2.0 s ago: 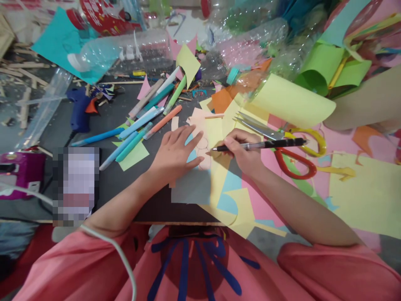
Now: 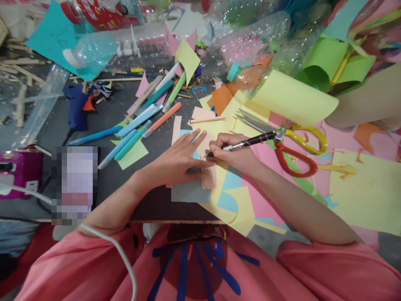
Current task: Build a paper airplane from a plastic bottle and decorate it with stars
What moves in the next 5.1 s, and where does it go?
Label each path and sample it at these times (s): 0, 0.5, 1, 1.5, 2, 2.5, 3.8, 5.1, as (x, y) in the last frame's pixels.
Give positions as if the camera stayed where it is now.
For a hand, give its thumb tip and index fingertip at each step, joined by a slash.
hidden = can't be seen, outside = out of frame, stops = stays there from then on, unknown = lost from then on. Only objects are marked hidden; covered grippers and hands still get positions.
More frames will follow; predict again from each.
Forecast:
black pen: (242, 145) (241, 145) (241, 145) (241, 142) (242, 142) (241, 143) (257, 133) (255, 133)
peach paper strip with drawn outline: (207, 168) (207, 169) (208, 167) (208, 165) (207, 165) (208, 165) (207, 156) (206, 155)
right hand: (208, 148)/(220, 154) (206, 148)/(219, 154) (206, 143)/(217, 150) (207, 139)/(216, 146) (209, 137)/(217, 145) (207, 138)/(216, 145) (219, 127)/(232, 141) (220, 135)/(233, 144)

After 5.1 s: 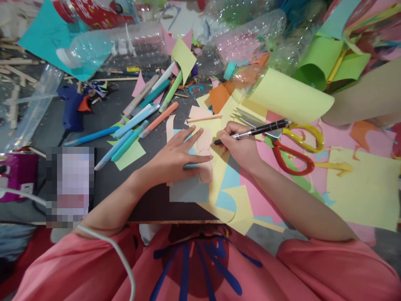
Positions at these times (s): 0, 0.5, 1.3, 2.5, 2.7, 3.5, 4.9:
black pen: (252, 132) (252, 133) (256, 130) (253, 129) (250, 132) (251, 130) (225, 152)
peach paper strip with drawn outline: (204, 155) (204, 155) (206, 162) stops
left hand: (198, 168)/(208, 160) (199, 168)/(210, 160) (203, 171)/(212, 166) (205, 174)/(211, 162) (205, 172)/(209, 162) (205, 172)/(209, 162) (186, 140)/(188, 133)
right hand: (217, 134)/(231, 143) (219, 133)/(231, 142) (222, 124)/(230, 136) (218, 130)/(229, 141) (216, 130)/(228, 140) (216, 131)/(227, 140) (206, 144)/(200, 133)

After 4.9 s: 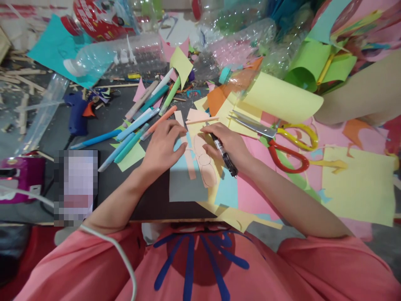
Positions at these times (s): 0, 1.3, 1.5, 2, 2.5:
black pen: (222, 152) (234, 148) (232, 146) (195, 164) (195, 164)
peach paper strip with drawn outline: (205, 161) (195, 155) (192, 150) (182, 131) (182, 129)
left hand: (185, 142)/(187, 135) (194, 153)/(205, 154) (193, 148)/(200, 141) (186, 140)/(187, 126) (188, 144)/(187, 121)
right hand: (204, 145)/(199, 134) (209, 135)/(209, 126) (210, 133)/(207, 125) (212, 140)/(198, 135) (284, 159)/(275, 140)

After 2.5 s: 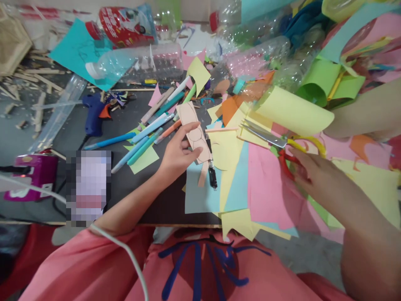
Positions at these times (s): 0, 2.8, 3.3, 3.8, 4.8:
peach paper strip with drawn outline: (194, 134) (182, 131) (182, 130) (182, 128) (188, 129)
scissors with red and yellow handles: (283, 144) hidden hidden (250, 183) (251, 185)
left hand: (202, 149)/(201, 127) (203, 148)/(204, 138) (203, 146)/(204, 139) (197, 142)/(202, 141) (203, 143)/(194, 133)

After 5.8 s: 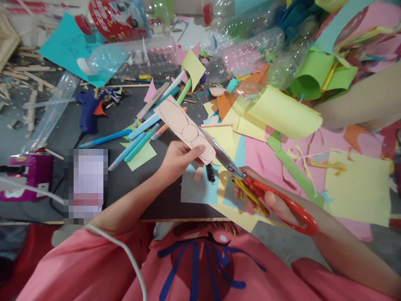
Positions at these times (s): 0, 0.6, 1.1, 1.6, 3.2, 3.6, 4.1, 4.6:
peach paper strip with drawn outline: (187, 130) (187, 128) (192, 127) (195, 127) (195, 138) (199, 139) stops
left hand: (212, 147)/(206, 159) (211, 146)/(206, 152) (210, 144)/(205, 154) (212, 146)/(204, 156) (207, 137)/(201, 154) (214, 143)/(205, 162) (214, 144)/(206, 162) (211, 142)/(203, 161)

